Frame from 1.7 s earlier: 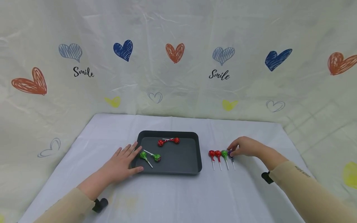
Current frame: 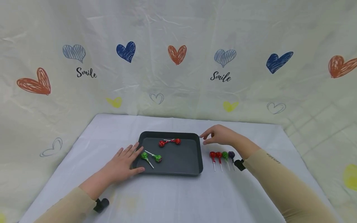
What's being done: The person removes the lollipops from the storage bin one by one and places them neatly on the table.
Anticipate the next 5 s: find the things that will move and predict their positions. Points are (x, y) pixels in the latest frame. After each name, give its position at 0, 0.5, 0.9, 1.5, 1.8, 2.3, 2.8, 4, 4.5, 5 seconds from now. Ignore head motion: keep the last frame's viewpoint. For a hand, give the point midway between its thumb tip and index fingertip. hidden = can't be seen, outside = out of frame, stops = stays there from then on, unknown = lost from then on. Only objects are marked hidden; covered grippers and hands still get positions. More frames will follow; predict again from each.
red lollipop: (176, 141) (176, 141) (176, 141) (175, 141) (176, 141) (178, 140) (181, 147) (181, 153) stops
right hand: (206, 142) (190, 140) (184, 141) (181, 143) (181, 143) (183, 143) (187, 148) (186, 152) stops

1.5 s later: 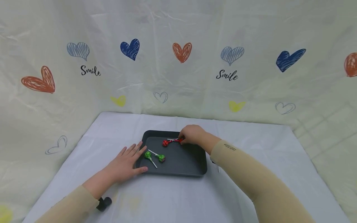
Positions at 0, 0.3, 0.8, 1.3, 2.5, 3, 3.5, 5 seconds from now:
red lollipop: (179, 141) (180, 141) (182, 140) (185, 147) (185, 153) (186, 153) (186, 152) (239, 151)
right hand: (185, 143) (185, 143) (187, 143) (191, 148) (190, 152) (189, 153) (190, 151) (242, 151)

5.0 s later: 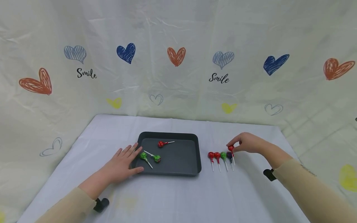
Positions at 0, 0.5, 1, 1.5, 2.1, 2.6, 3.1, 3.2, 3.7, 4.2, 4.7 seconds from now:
red lollipop: (231, 150) (238, 155) stops
right hand: (234, 150) (241, 154) (241, 156) (239, 156) (237, 151) (224, 145) (202, 143) (199, 144) (181, 144) (169, 144) (165, 145)

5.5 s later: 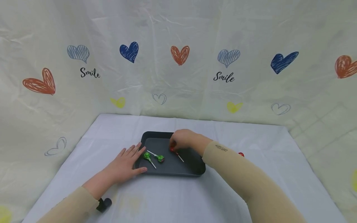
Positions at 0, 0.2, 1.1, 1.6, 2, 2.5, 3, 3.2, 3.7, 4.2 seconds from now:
red lollipop: (174, 151) (177, 153) (176, 154) (177, 153) (180, 147) (193, 145) (218, 147) (230, 150) (250, 156) (248, 160)
right hand: (177, 151) (179, 153) (178, 155) (179, 153) (183, 147) (196, 144) (221, 147) (233, 150) (252, 157) (251, 160)

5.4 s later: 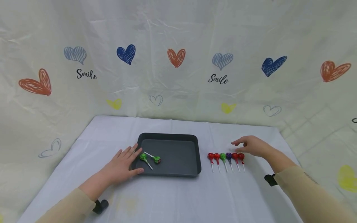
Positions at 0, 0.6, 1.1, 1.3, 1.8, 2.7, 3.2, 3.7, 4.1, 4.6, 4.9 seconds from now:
green lollipop: (156, 159) (156, 159) (156, 159) (156, 159) (156, 159) (155, 159) (160, 154) (171, 154) (173, 154) stops
right hand: (238, 149) (216, 145) (194, 145) (186, 146) (168, 154) (160, 161) (165, 156) (176, 155) stops

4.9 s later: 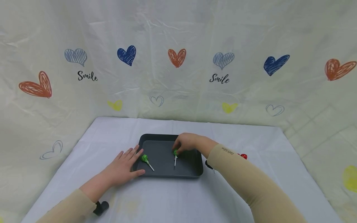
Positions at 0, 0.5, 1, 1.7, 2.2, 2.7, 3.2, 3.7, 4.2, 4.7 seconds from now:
green lollipop: (176, 154) (177, 155) (179, 152) (197, 145) (224, 147) (251, 154) (252, 159) stops
right hand: (179, 154) (180, 155) (182, 152) (200, 144) (228, 146) (254, 154) (256, 158) (253, 157) (252, 153) (238, 149)

